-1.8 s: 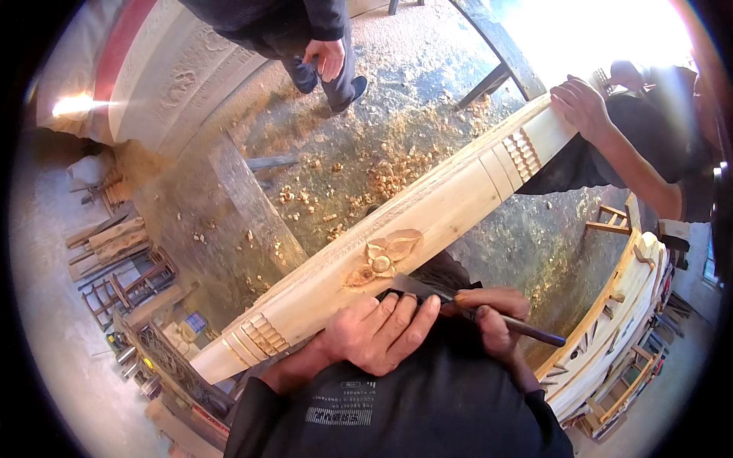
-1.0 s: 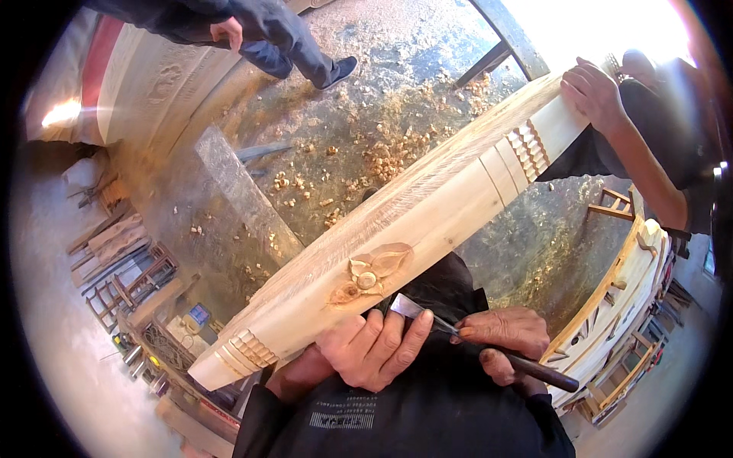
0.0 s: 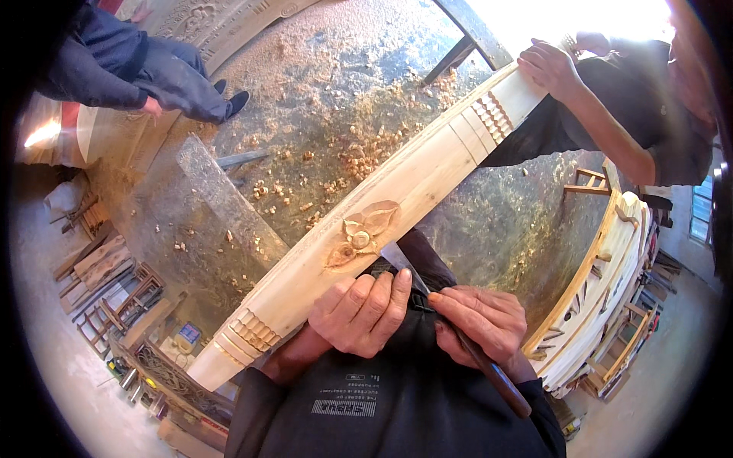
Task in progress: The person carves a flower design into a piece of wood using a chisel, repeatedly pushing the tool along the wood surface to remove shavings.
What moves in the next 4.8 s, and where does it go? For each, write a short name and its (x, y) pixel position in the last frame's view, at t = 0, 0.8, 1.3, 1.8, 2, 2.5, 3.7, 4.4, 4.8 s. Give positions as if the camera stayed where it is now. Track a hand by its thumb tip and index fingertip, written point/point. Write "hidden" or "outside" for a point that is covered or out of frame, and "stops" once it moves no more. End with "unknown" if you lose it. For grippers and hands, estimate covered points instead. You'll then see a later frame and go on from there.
wooden-handled chisel: (450, 321) (446, 320) (444, 324) (445, 318) (444, 312) (450, 311) (456, 311) (464, 296) (465, 292)
left hand: (396, 292)/(401, 272) (391, 290)/(397, 272) (389, 283)/(394, 267) (391, 282)/(394, 267) (390, 286)/(393, 268) (394, 291)/(397, 272) (394, 285)/(396, 271) (396, 274)/(396, 264) (398, 273)/(397, 262)
right hand: (436, 317)/(436, 296) (438, 314)/(433, 295) (431, 317)/(432, 291) (431, 311)/(433, 289) (431, 311)/(433, 290) (437, 311)/(439, 288) (442, 309)/(440, 285) (449, 296)/(444, 275) (450, 293)/(444, 272)

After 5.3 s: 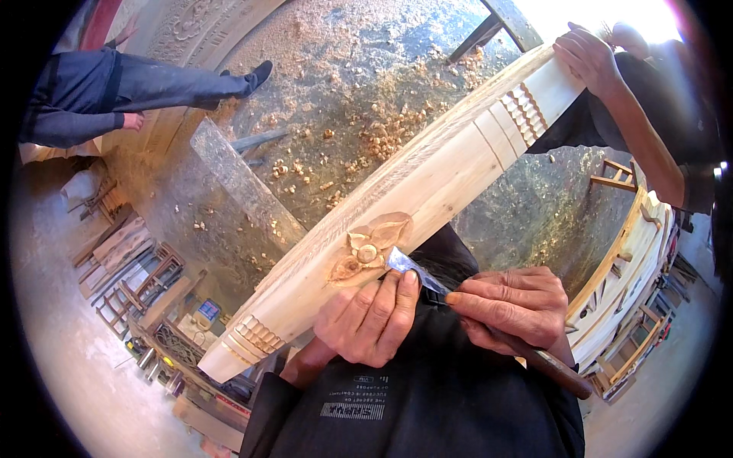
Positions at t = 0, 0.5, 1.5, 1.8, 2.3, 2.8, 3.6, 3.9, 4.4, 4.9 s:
wooden-handled chisel: (474, 314) (475, 317) (471, 321) (470, 322) (503, 309) (451, 340) (448, 327) (447, 317) (464, 343) (490, 344)
left hand: (408, 284)/(406, 274) (407, 285)/(407, 278) (410, 293)/(411, 280) (409, 292)/(409, 280) (409, 290)/(395, 267) (400, 310)/(413, 295) (402, 290)/(409, 278) (401, 286)/(410, 269) (407, 294)/(416, 280) (433, 286)/(433, 272)
right hand: (462, 311)/(454, 295) (461, 313)/(453, 297) (466, 318)/(455, 302) (457, 321)/(452, 306) (497, 328)/(496, 297) (436, 339)/(435, 327) (431, 329)/(433, 311) (431, 320)/(429, 300) (433, 376)/(446, 324) (437, 428)/(438, 339)

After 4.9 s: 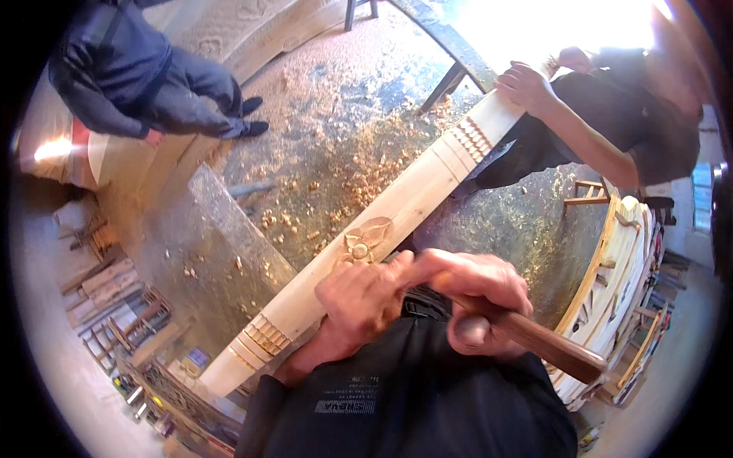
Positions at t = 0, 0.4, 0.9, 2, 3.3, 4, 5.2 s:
wooden-handled chisel: (464, 300) (279, 192) (287, 165) (294, 168) (256, 262) (282, 311) (302, 323)
left hand: (413, 275)/(411, 261) (338, 247)/(323, 226) (343, 238)/(343, 234) (343, 238)/(345, 235) (332, 269)/(321, 267) (336, 265)/(325, 264) (338, 262)/(329, 262)
right hand: (432, 356)/(418, 285) (208, 214)/(234, 214) (238, 175)/(254, 193) (246, 186)/(254, 189) (226, 290)/(261, 270) (244, 355)/(256, 332) (268, 393)/(284, 352)

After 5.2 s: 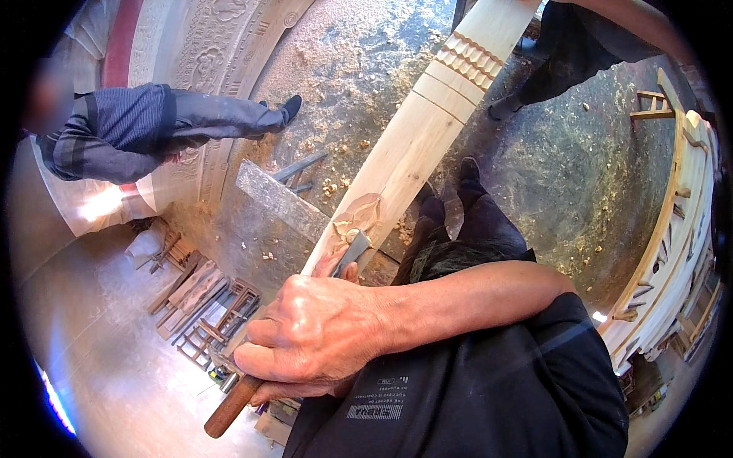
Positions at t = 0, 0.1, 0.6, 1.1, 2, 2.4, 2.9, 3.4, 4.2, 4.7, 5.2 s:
wooden-handled chisel: (295, 326) (296, 329) (294, 330) (291, 325) (296, 320) (302, 326) (308, 326) (311, 325) (307, 329) stops
right hand: (261, 393)/(273, 357) (262, 394)/(274, 357) (266, 394)/(277, 356) (259, 388)/(275, 349) (258, 382)/(274, 348) (270, 397)/(281, 363) (275, 403)/(286, 367) (282, 406)/(293, 368) (275, 398)/(289, 366) (278, 400)/(290, 365) (283, 381)/(291, 354)

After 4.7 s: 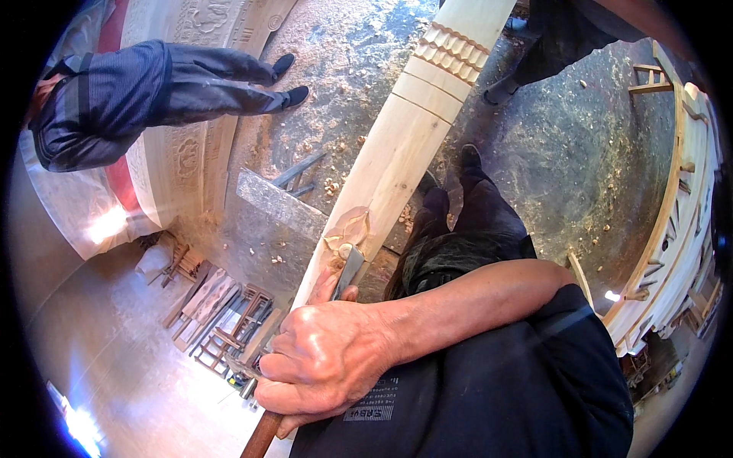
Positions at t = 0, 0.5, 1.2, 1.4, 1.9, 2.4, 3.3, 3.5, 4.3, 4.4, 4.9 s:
wooden-handled chisel: (308, 347) (307, 349) (451, 349) (468, 343) (467, 311) (459, 318) (451, 323) (454, 317) (487, 319) (478, 320) (462, 304)
left hand: (333, 266)/(333, 268) (330, 276)/(330, 276) (401, 296)/(392, 283) (412, 312)/(405, 299) (370, 391)/(356, 397) (393, 283)/(388, 263) (391, 280)/(387, 265) (392, 277)/(385, 262) (385, 302)/(382, 285) (392, 310)/(391, 294) (388, 295)/(389, 273)
right hand: (285, 415)/(293, 383) (289, 397)/(294, 372) (365, 359)/(376, 318) (443, 382)/(445, 322) (463, 336)/(454, 286) (438, 343)/(439, 292) (428, 340)/(426, 301) (433, 336)/(431, 295) (498, 340)/(470, 303) (476, 329)/(456, 298) (456, 307)/(433, 288)

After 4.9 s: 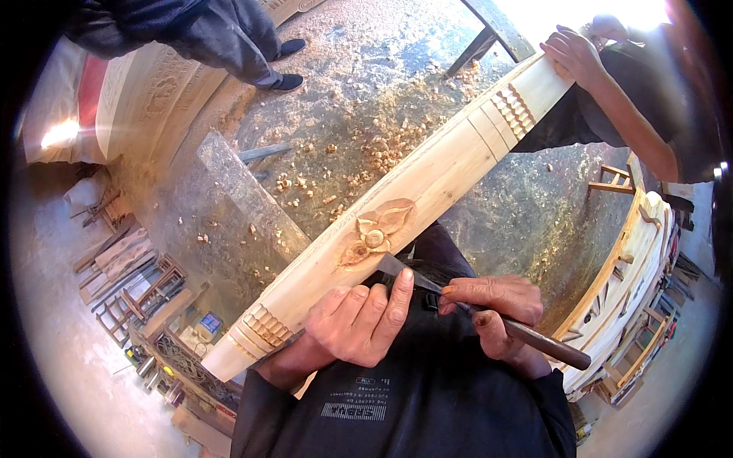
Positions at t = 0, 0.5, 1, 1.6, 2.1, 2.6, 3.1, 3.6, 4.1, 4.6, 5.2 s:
wooden-handled chisel: (472, 307) (485, 278) (512, 328) (453, 265) (376, 238) (367, 235) (361, 246) (366, 236) (343, 233) (360, 207) (503, 308)
left hand: (387, 294)/(405, 269) (391, 282)/(401, 258) (416, 302)/(431, 279) (382, 267)/(367, 248) (375, 248)/(367, 246) (374, 244)/(364, 243) (372, 246)/(361, 245) (371, 244)/(362, 243) (371, 243)/(367, 238) (362, 243)/(358, 236) (383, 299)/(388, 289)
right hand: (472, 307)/(450, 289) (476, 269)/(454, 266) (570, 447)/(496, 369) (599, 363)/(447, 287) (280, 261)/(286, 279) (230, 281)/(302, 290) (190, 354)/(295, 316) (202, 318)/(286, 291) (215, 259)/(279, 268) (291, 118)/(295, 228) (613, 332)/(521, 325)

